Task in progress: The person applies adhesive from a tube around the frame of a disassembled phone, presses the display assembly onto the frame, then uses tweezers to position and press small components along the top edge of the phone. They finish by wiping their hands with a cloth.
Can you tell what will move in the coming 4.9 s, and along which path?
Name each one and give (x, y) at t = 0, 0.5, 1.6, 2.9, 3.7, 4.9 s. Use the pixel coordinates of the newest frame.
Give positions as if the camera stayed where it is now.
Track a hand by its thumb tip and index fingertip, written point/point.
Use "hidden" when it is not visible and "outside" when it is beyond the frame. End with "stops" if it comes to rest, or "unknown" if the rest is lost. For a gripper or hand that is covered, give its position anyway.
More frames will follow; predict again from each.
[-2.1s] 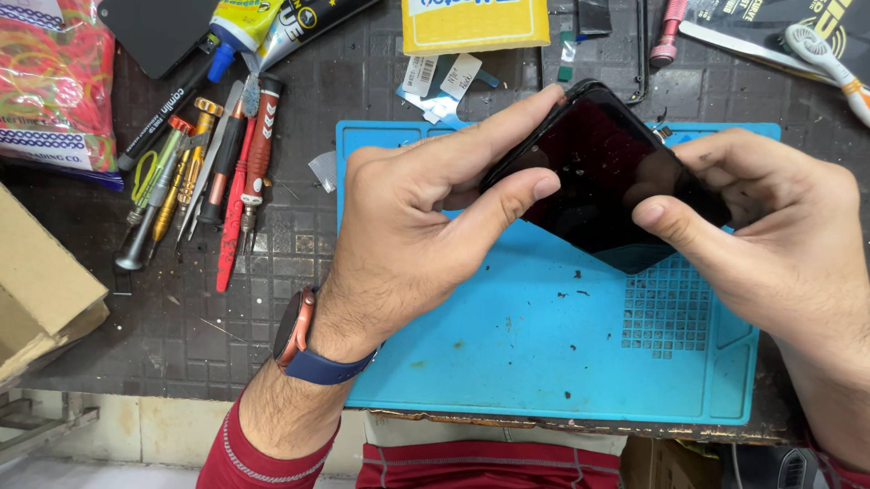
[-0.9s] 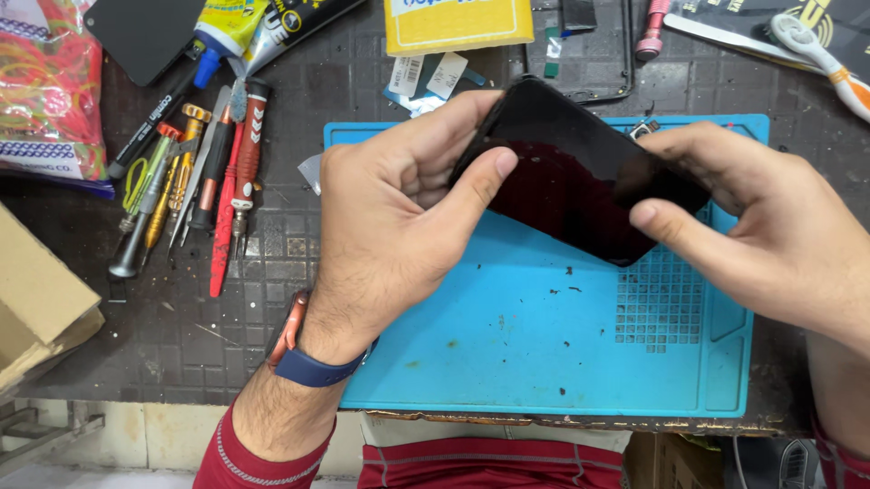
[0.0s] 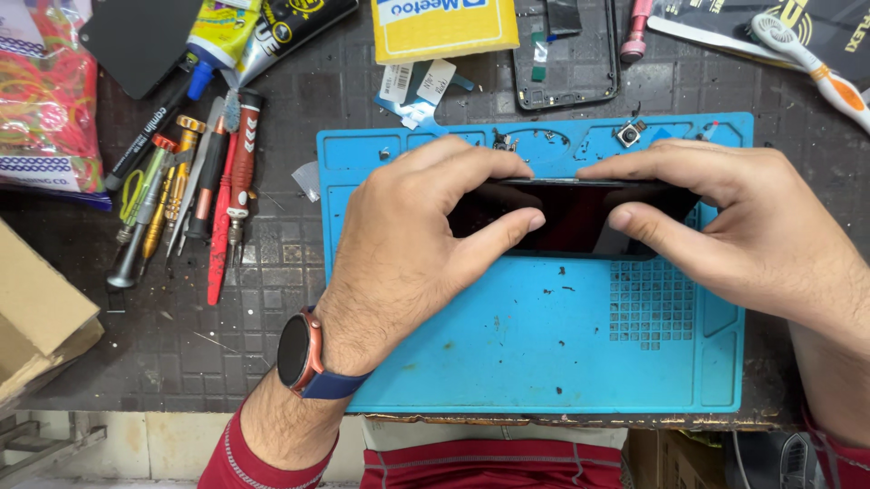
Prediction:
black phone display and frame assembly: (571, 217) (562, 217) (592, 209) (568, 213) (537, 241) (521, 261)
left hand: (533, 223)/(518, 173) (523, 223)/(507, 175) (512, 223)/(523, 212) (556, 227)/(562, 173) (535, 222)/(541, 178) (520, 313)/(535, 208)
right hand: (617, 222)/(595, 173) (634, 221)/(620, 170) (653, 268)/(657, 222) (595, 229)/(581, 167) (672, 151)/(668, 125) (630, 168)/(625, 157)

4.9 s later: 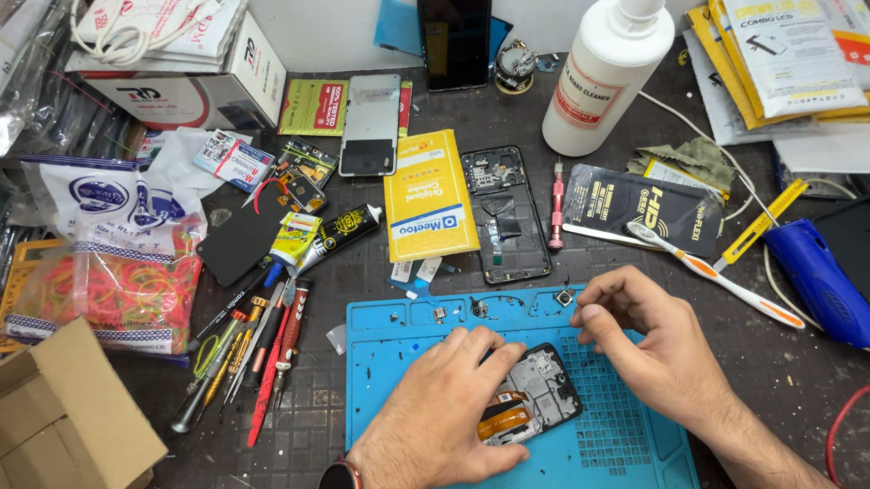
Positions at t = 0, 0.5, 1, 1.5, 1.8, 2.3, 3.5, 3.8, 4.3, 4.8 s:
small square camera module: (439, 314) (439, 314) (439, 314) (439, 314) hidden hidden (458, 301) (478, 317) (433, 293) (422, 285)
left hand: (518, 457)/(517, 351) (512, 443)/(523, 347) (508, 462)/(530, 363) (521, 427)/(509, 318) (454, 317)/(419, 263) (441, 316)/(422, 296) (453, 313)/(445, 292) (464, 319)/(477, 302) (419, 293)/(429, 287) (419, 292)/(412, 276)
right hand: (590, 313)/(585, 305) (593, 313)/(589, 303) (602, 305)/(599, 296) (626, 267)/(625, 256) (614, 269)/(613, 260) (594, 293)/(588, 277) (600, 284)/(596, 278) (604, 284)/(601, 279) (780, 213)/(741, 216) (773, 218)/(737, 227)

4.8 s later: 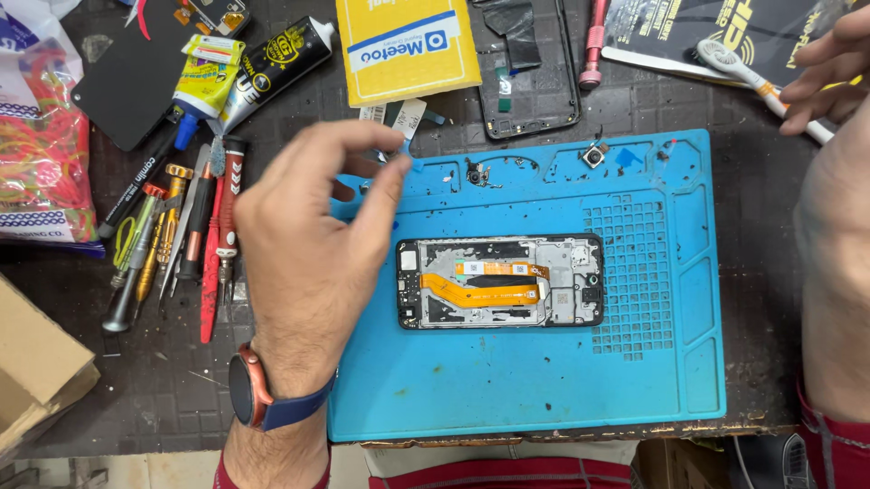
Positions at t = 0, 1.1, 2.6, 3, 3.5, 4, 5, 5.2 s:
yellow adhesive tube: (207, 76) (207, 76) (207, 76) (207, 76) (201, 82) (512, 127) (755, 119) (755, 128)
blue adhesive tube cap: (183, 133) (183, 133) (183, 133) (183, 133) (163, 133) (403, 158) (463, 194) (443, 179)
small square camera module: (405, 148) (553, 285) (698, 124) (718, 122) (709, 131) stops
left hand: (403, 157)/(393, 136) (535, 299)/(542, 274) (248, 136)/(189, 97) (213, 135)/(172, 118) (176, 143)/(155, 132) (416, 157)/(395, 135) (504, 197)/(464, 192) (476, 181)/(445, 183)
right hand: outside/(820, 65) (540, 290)/(568, 272) (717, 124)/(740, 127) (737, 117)/(756, 123) (757, 113)/(751, 104) (639, 204)/(645, 123) (746, 123)/(743, 132) (792, 138)/(765, 148)

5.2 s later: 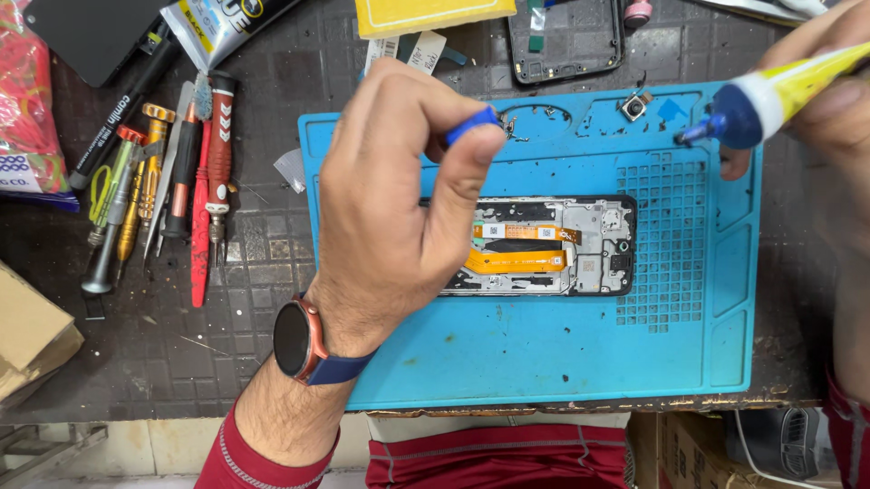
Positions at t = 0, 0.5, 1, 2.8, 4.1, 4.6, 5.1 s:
yellow adhesive tube: (791, 88) (725, 256) (658, 264) (668, 279) (662, 287) (666, 287) (669, 288)
blue adhesive tube cap: (470, 128) (413, 129) (420, 134) hidden (419, 131) stops
left hand: (498, 136)/(461, 138) (450, 112)/(421, 142) (457, 112)/(425, 145) unknown
right hand: (833, 99)/(799, 111) (741, 257)/(739, 235) (669, 267)/(647, 252) (667, 286)/(661, 269) (666, 298)/(666, 278) (668, 302)/(664, 277) (664, 302)/(660, 276)

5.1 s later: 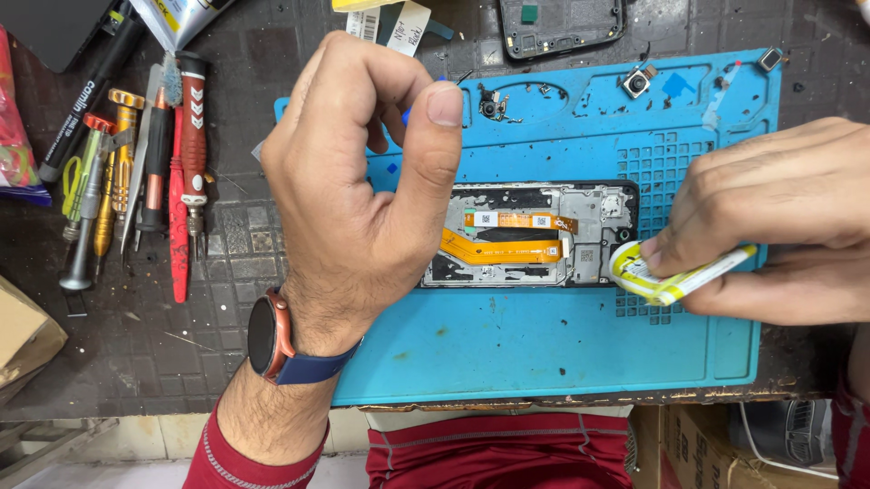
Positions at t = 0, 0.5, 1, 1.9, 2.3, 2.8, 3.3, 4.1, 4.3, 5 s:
yellow adhesive tube: (673, 276) (666, 274) (666, 274) (762, 127) (723, 147) (658, 185) (626, 214) outside outside outside
blue adhesive tube cap: (406, 117) (406, 123) (405, 122) (519, 154) (544, 179) (552, 191) (516, 228) outside outside outside
white and orange toothbrush: hidden hidden hidden outside outside outside outside outside outside (839, 163)
left hand: (441, 98)/(412, 131) (443, 99)/(414, 131) (435, 102)/(409, 132) (534, 164)/(504, 161) (554, 198)/(518, 185) (568, 212)/(536, 185) (574, 237)/(584, 168) outside outside (547, 299)/(575, 172)
right hand: (668, 289)/(663, 264) (668, 289)/(660, 264) (670, 285)/(663, 261) (749, 125)/(797, 88) (703, 140)/(766, 104) (653, 197)/(709, 174) (647, 220)/(660, 178) outside outside outside/(852, 0)

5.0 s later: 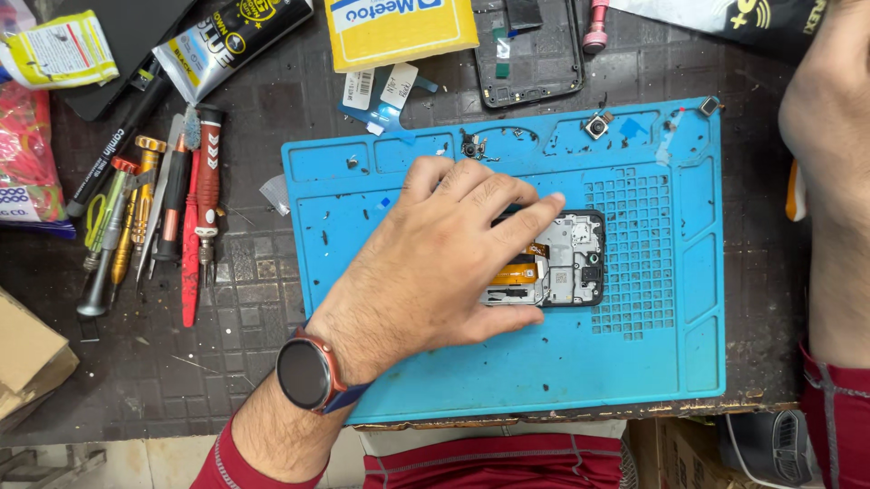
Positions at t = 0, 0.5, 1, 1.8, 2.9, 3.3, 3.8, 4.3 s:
black phone display and frame assembly: (514, 268) (508, 242) (495, 217) (494, 221) (499, 232) (503, 245) stops
long silver tweezers: (757, 10) outside (673, 117) (666, 122) (668, 117) (670, 134) (669, 136) (667, 144)
white and orange toothbrush: (795, 190) (797, 182) (801, 168) stops
left hand: (534, 321)/(555, 201) (536, 290)/(522, 169) (535, 268)/(490, 148) (532, 274)/(488, 154) (533, 288)/(504, 162) (539, 302)/(522, 177) stops
right hand: (828, 6)/(796, 48) (841, 2)/(791, 48) (652, 165)/(672, 125) (625, 180)/(651, 142) (658, 162)/(659, 130) (619, 168)/(652, 140) (614, 167)/(651, 140) (617, 177)/(660, 148)

